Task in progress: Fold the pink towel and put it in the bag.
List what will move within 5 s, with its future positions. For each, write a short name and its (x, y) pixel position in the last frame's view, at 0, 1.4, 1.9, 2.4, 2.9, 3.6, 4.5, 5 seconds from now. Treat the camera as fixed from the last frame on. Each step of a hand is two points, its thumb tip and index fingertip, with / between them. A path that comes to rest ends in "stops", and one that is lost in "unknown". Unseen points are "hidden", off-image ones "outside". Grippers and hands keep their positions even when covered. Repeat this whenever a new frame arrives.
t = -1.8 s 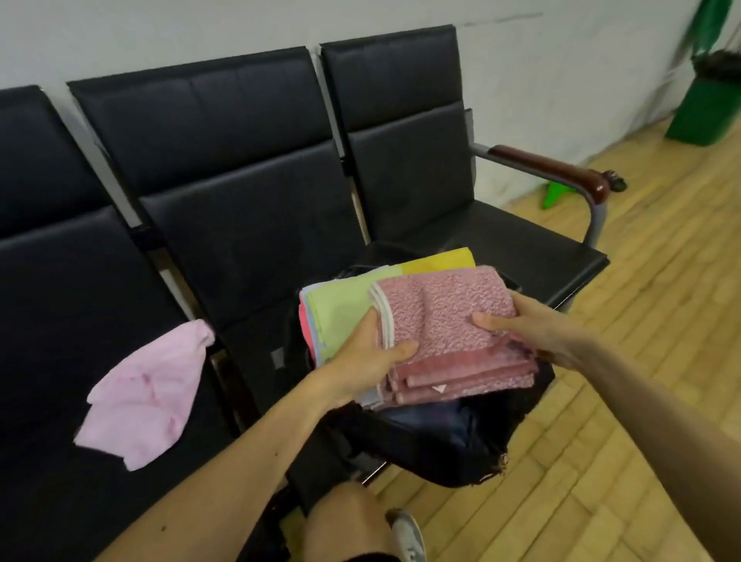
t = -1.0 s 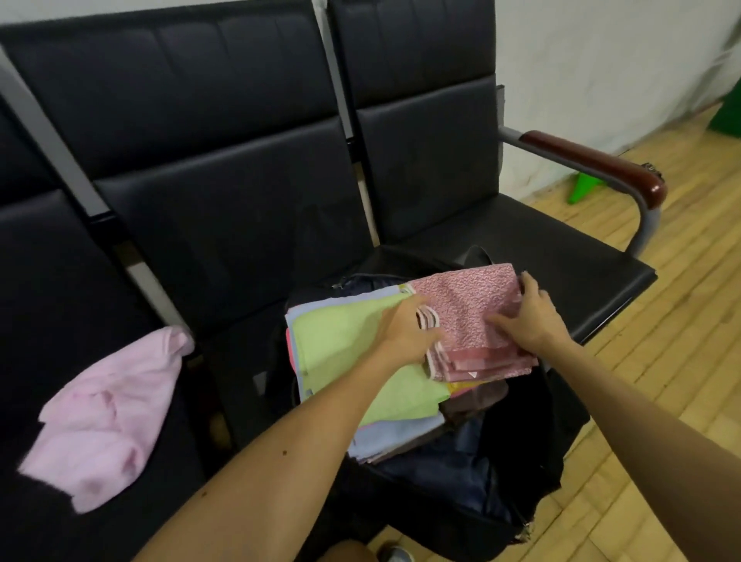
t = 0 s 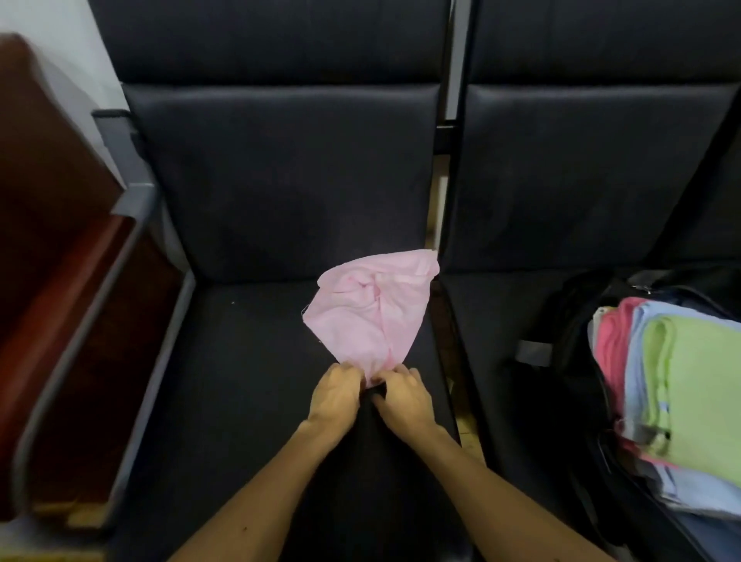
light pink towel: (370, 307) outside outside outside outside outside outside hidden

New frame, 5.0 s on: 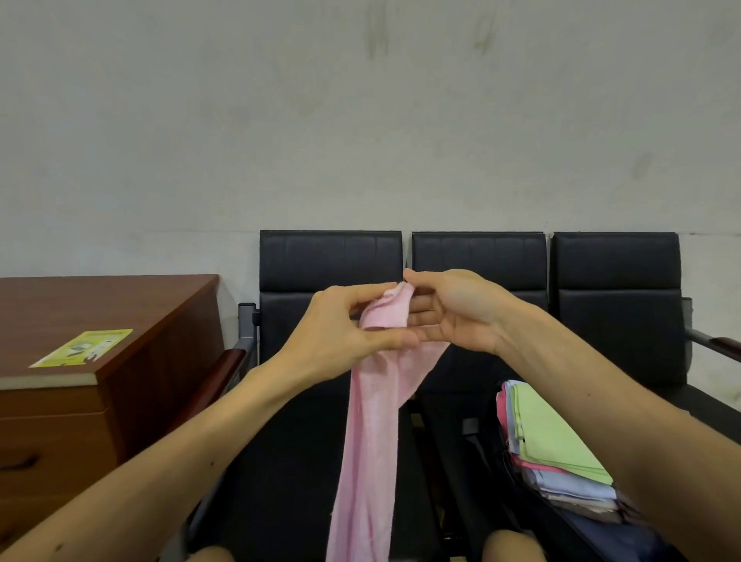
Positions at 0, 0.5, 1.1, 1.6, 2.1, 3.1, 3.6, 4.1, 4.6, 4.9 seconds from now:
light pink towel: (373, 417) (366, 417) (388, 379) (425, 354) (472, 359) (504, 439) (466, 436) (445, 476) (452, 465) (478, 446)
left hand: (415, 333)/(407, 284) (369, 287)/(376, 283) (355, 249)/(361, 252) (401, 230)/(401, 241) (443, 225)/(437, 241) (420, 237)/(416, 246) (432, 346)/(467, 378) (448, 348)/(452, 357) (445, 362)/(440, 357) (440, 333)/(406, 314)
right hand: (399, 275)/(385, 297) (396, 339)/(422, 304) (420, 257)/(416, 265) (469, 228)/(454, 243) (522, 219)/(502, 235) (554, 403)/(500, 372) (522, 301)/(498, 305) (529, 334)/(470, 367) (525, 368)/(533, 371) (533, 342)/(532, 319)

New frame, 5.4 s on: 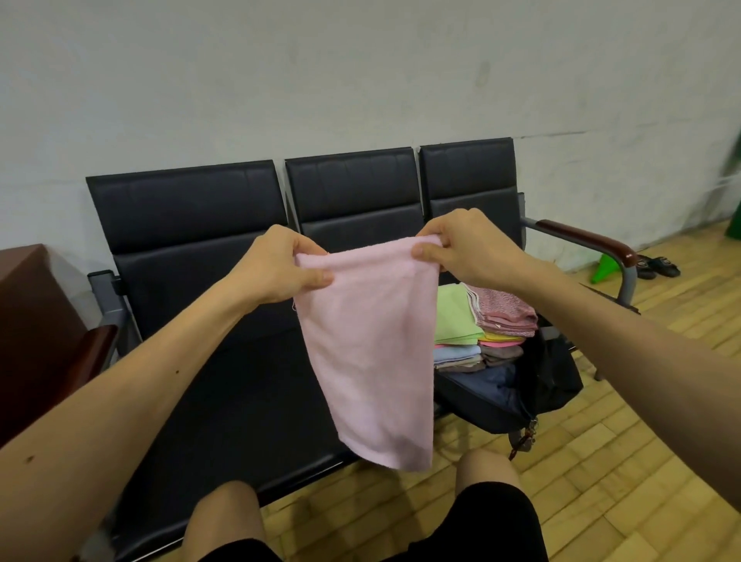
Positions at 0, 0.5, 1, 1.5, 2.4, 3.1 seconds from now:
light pink towel: (374, 345) (366, 349) (374, 401) (397, 400) (391, 396) (417, 387)
left hand: (331, 277)/(332, 263) (343, 269)/(344, 269) (330, 268)/(332, 274) (344, 339)/(391, 354) (356, 327)/(355, 333) (388, 351)/(386, 342)
right hand: (413, 245)/(414, 243) (439, 259)/(442, 271) (387, 372)/(379, 349) (418, 355)/(395, 334) (407, 355)/(436, 331) (458, 351)/(451, 349)

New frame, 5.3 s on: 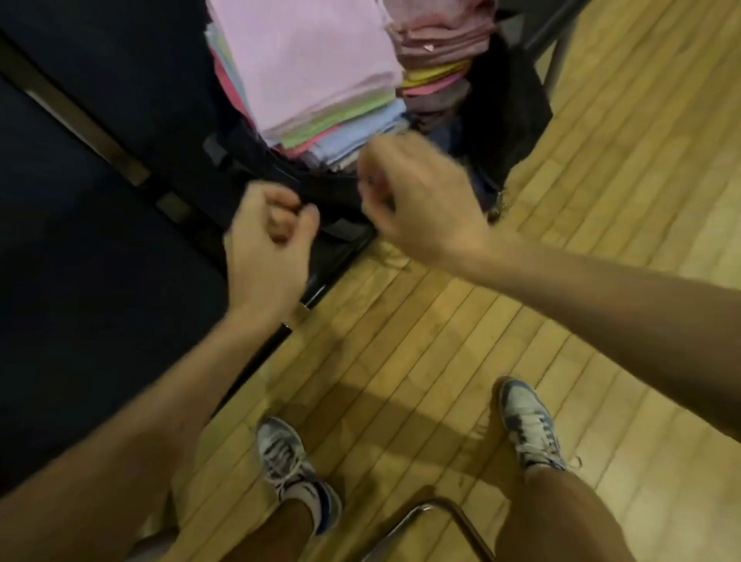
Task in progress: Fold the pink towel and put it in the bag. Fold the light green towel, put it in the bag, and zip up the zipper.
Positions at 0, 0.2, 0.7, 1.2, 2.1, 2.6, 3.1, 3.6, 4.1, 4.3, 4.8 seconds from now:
light green towel: hidden hidden (280, 283) (334, 320) (510, 81) (504, 227) hidden (575, 507) (537, 455) (541, 512) outside
left hand: (313, 210)/(297, 209) (369, 363)/(373, 367) (290, 316)/(279, 305) (337, 338)/(326, 330) (366, 75)/(376, 18) unknown
right hand: (373, 182)/(373, 171) (364, 338)/(357, 324) (333, 334)/(331, 316) (342, 335)/(356, 319) outside unknown

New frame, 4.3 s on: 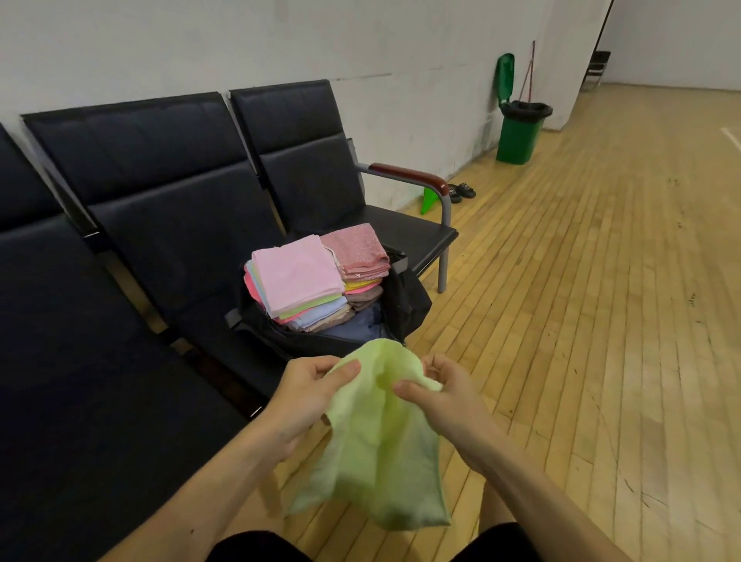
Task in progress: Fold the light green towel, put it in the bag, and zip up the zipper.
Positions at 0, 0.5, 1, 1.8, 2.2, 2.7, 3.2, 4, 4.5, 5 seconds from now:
light green towel: (380, 435) (391, 447) (386, 432) (375, 410) (408, 463) (393, 431) (415, 338) (407, 386) (394, 383) (358, 298)
left hand: (358, 363)/(366, 377) (385, 353)/(397, 393) (382, 401)/(400, 405) (361, 425)/(375, 397) (386, 420)/(392, 401) (374, 422)/(378, 395) (354, 279)/(363, 296) (343, 322)/(386, 340) (379, 395)/(385, 369) (347, 277)/(338, 295)
right hand: (390, 383)/(412, 385) (379, 420)/(367, 399) (385, 448)/(385, 386) (393, 358)/(385, 399) (424, 352)/(394, 375) (398, 414)/(395, 391) (473, 268)/(453, 258) (412, 356)/(405, 342) (411, 380)/(400, 366) (378, 295)/(383, 298)

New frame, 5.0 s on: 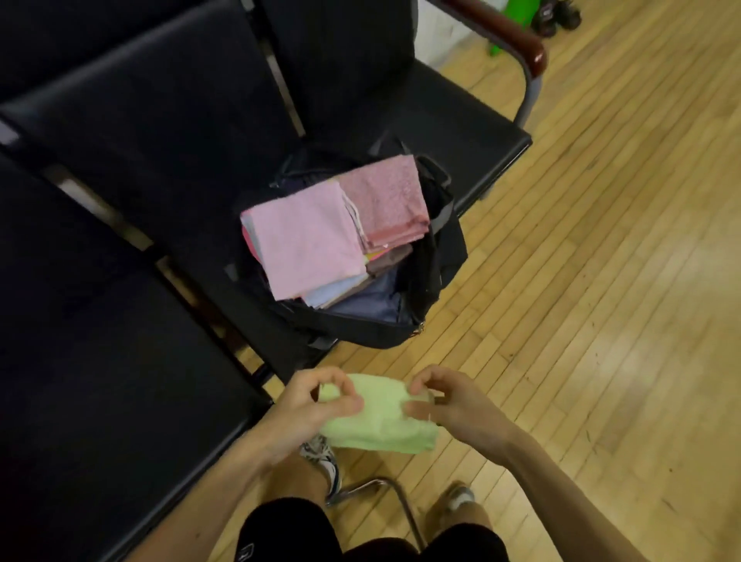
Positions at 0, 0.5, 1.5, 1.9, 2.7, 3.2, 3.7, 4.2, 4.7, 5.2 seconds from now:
light green towel: (377, 414) (322, 229) (325, 180) stops
black duffel bag: (353, 255) (353, 255) (352, 249) (353, 245) (352, 251) (348, 238) (332, 226) (348, 231) (350, 227) (348, 224)
left hand: (366, 401)/(352, 406) (312, 242)/(306, 233) (352, 142)/(347, 149) (371, 134)/(374, 139) (350, 113)/(356, 126) (362, 281)/(373, 256) (369, 247)/(342, 248) (365, 242)/(347, 235) (397, 236)/(397, 219) (348, 197)/(354, 195)
right hand: (403, 404)/(409, 401) (349, 228)/(349, 219) (356, 153)/(363, 156) (383, 183)/(397, 170) (437, 240)/(435, 234) (414, 159)/(409, 179) (407, 139)/(406, 124) (388, 238)/(390, 242) (395, 208)/(384, 228) (422, 206)/(425, 234)

